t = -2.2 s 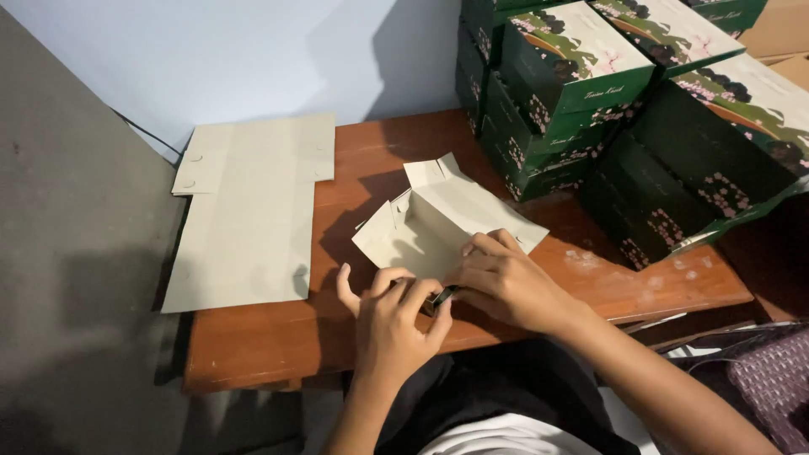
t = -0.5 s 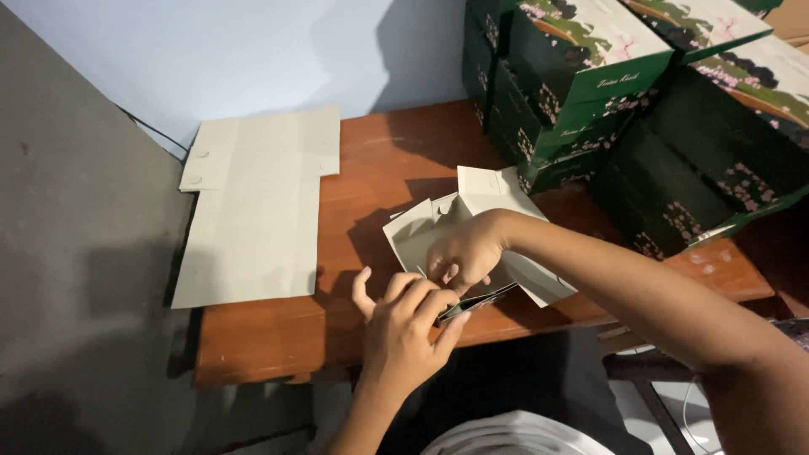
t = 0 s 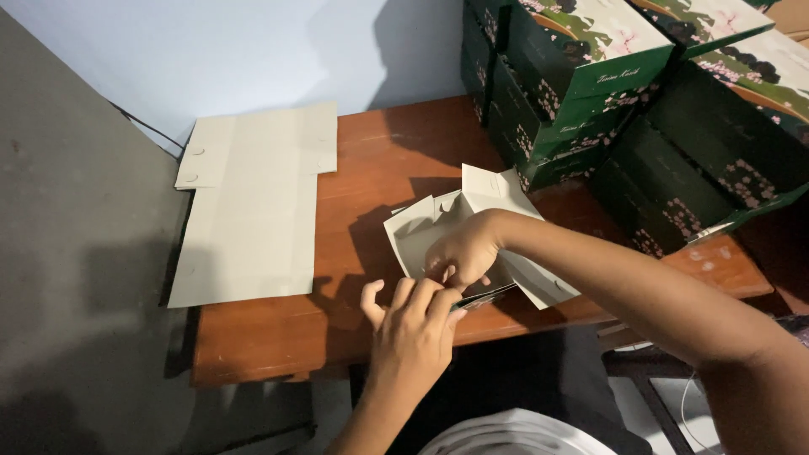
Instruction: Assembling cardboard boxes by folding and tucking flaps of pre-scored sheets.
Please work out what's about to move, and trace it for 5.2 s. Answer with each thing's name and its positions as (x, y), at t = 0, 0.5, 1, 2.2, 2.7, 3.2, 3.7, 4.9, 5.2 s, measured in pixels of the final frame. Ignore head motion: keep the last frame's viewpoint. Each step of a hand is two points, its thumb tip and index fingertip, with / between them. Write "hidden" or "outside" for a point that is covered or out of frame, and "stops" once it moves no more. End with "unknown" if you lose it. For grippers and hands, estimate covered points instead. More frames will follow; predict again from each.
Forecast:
green printed cardboard box: (470, 243) (473, 243) (471, 249) (503, 250) (503, 252) (499, 258) stops
left hand: (459, 310)/(457, 298) (459, 304)/(461, 316) (465, 298)/(457, 305) (433, 276)/(422, 296) (426, 289)/(434, 291) (426, 294)/(427, 320) (444, 321)/(434, 316) (452, 326)/(456, 321) (448, 326)/(455, 323)
right hand: (457, 283)/(463, 279) (460, 302)/(448, 299) (429, 203)/(412, 199) (455, 314)/(442, 273) (464, 327)/(449, 284) (448, 329)/(445, 321) (466, 335)/(467, 319) (470, 338)/(474, 322) (465, 338)/(472, 330)

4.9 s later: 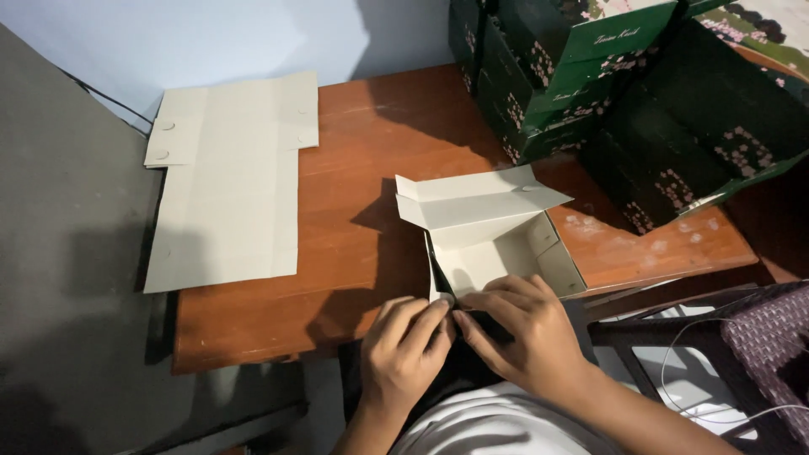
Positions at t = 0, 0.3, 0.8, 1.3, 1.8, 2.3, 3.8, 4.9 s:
green printed cardboard box: (490, 244) (490, 242) (490, 244) (486, 243) (494, 236) (502, 241) (462, 244) (427, 200)
left hand: (441, 307)/(445, 302) (436, 307)/(444, 304) (432, 311)/(425, 293) (419, 303)/(418, 293) (425, 289)/(422, 276) (422, 275)/(420, 266) (389, 277)/(388, 245) (352, 195)/(336, 180)
right hand: (459, 319)/(463, 303) (455, 319)/(462, 310) (454, 320)/(460, 312) (458, 300)/(500, 325) (432, 286)/(434, 301) (437, 279)/(429, 286) (523, 228)/(521, 251) (469, 166)/(492, 139)

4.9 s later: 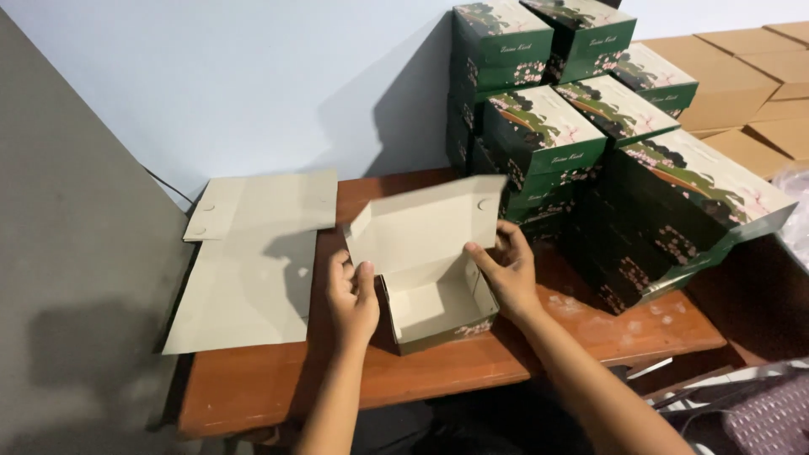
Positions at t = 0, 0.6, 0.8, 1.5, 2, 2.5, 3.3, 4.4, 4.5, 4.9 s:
green printed cardboard box: (430, 272) (420, 265) (412, 263) (396, 256) (397, 249) (388, 253) (391, 256) (392, 251) (392, 254) (396, 259)
left hand: (366, 266)/(352, 253) (354, 258)/(334, 253) (505, 278)/(481, 244) (489, 231)/(471, 213) (445, 246)/(444, 236) (442, 258)/(439, 259) (443, 266)/(444, 271) (444, 262)/(438, 269) (449, 259)/(440, 271) (462, 263)/(452, 269)
right hand: (465, 244)/(484, 223) (465, 230)/(462, 226) (463, 238)/(464, 238) (458, 244)/(462, 234) (476, 232)/(472, 234) (452, 255)/(452, 252) (450, 264)/(453, 266) (444, 289)/(468, 253) (442, 289)/(456, 247) (450, 281)/(455, 241)

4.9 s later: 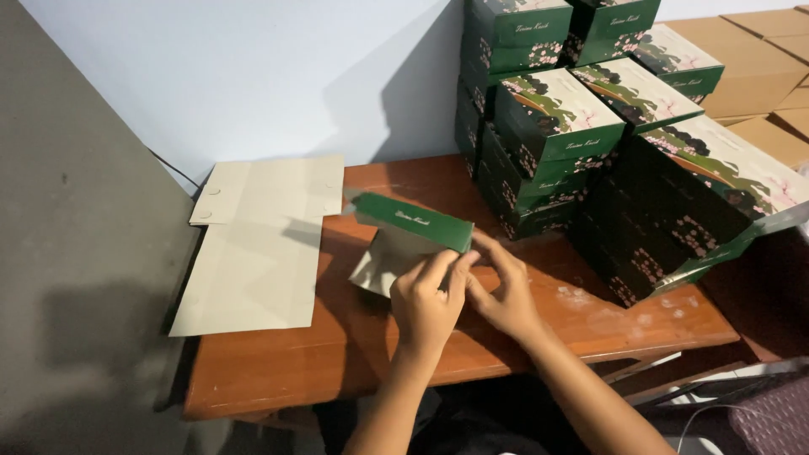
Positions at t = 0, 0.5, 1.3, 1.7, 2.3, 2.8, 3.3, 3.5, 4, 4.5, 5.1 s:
green printed cardboard box: (404, 248) (454, 255) (466, 242) (463, 243) (466, 245) (460, 242) (464, 243) (458, 238) stops
left hand: (473, 253)/(463, 259) (396, 236)/(398, 226) (407, 245)/(403, 245) (414, 250)/(409, 252) (416, 251)/(411, 253) (416, 254)/(411, 256) (410, 250)/(410, 252) (415, 251)/(399, 253) (416, 258)/(401, 258) (412, 253)/(400, 258) (416, 256)/(394, 257)
right hand: (460, 271)/(466, 230) (497, 234)/(491, 211) (417, 260)/(425, 268) (420, 260)/(427, 265) (428, 266)/(431, 271) (425, 268)/(428, 272) (424, 267)/(435, 273) (424, 259)/(431, 266) (426, 260)/(431, 267) (420, 265)/(426, 271) (422, 261)/(430, 262)

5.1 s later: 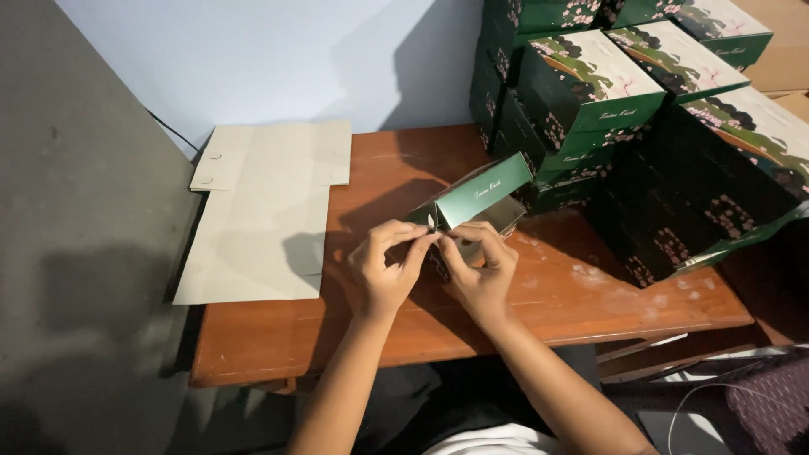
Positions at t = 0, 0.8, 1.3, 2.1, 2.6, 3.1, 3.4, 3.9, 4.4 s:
green printed cardboard box: (478, 210) (462, 218) (441, 225) (444, 233) (444, 227) (445, 233) (452, 251) (458, 269) (458, 271)
left hand: (436, 230)/(412, 231) (415, 219)/(406, 209) (390, 168)/(394, 147) (379, 184)/(394, 161) (398, 186)/(394, 196) (385, 191)/(384, 214) (389, 239)/(396, 218) (393, 276)/(412, 235) (411, 323)/(409, 246)
right hand: (440, 235)/(448, 236) (476, 224)/(492, 204) (480, 215)/(486, 184) (493, 214)/(488, 190) (502, 206)/(494, 205) (492, 199)/(492, 191) (507, 234)/(497, 213) (519, 293)/(493, 228) (504, 313)/(492, 240)

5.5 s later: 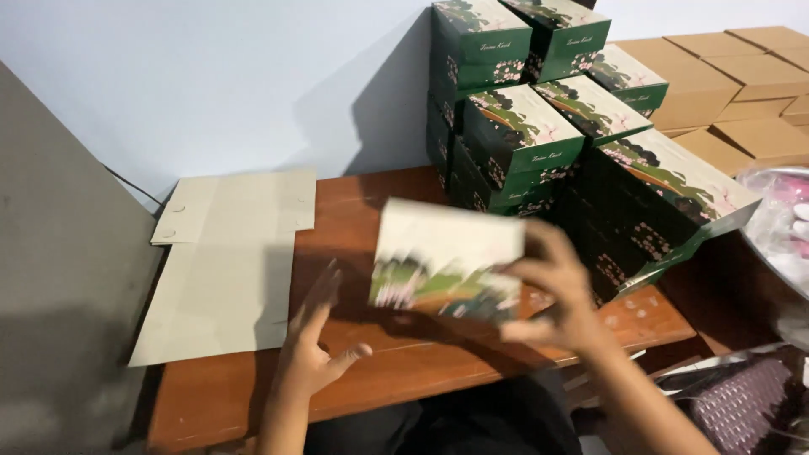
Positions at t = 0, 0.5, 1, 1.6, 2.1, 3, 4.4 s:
green printed cardboard box: (447, 263) (638, 91) (616, 82) (629, 86) stops
flat pre-scored cardboard sheet: (230, 265) (230, 265) (230, 265) (217, 261) (314, 220) (411, 329) (406, 320)
left hand: (370, 349)/(339, 276) (341, 325)/(331, 288) (250, 366)/(253, 331) (192, 263)/(202, 258) (349, 305)/(363, 313) (405, 271)/(387, 234) (397, 257)/(389, 233)
right hand: (497, 333)/(496, 271) (640, 119)/(705, 63) (619, 137)/(654, 66) (499, 369)/(479, 336) (489, 261)/(449, 278) (409, 271)/(416, 220) (401, 247)/(395, 207)

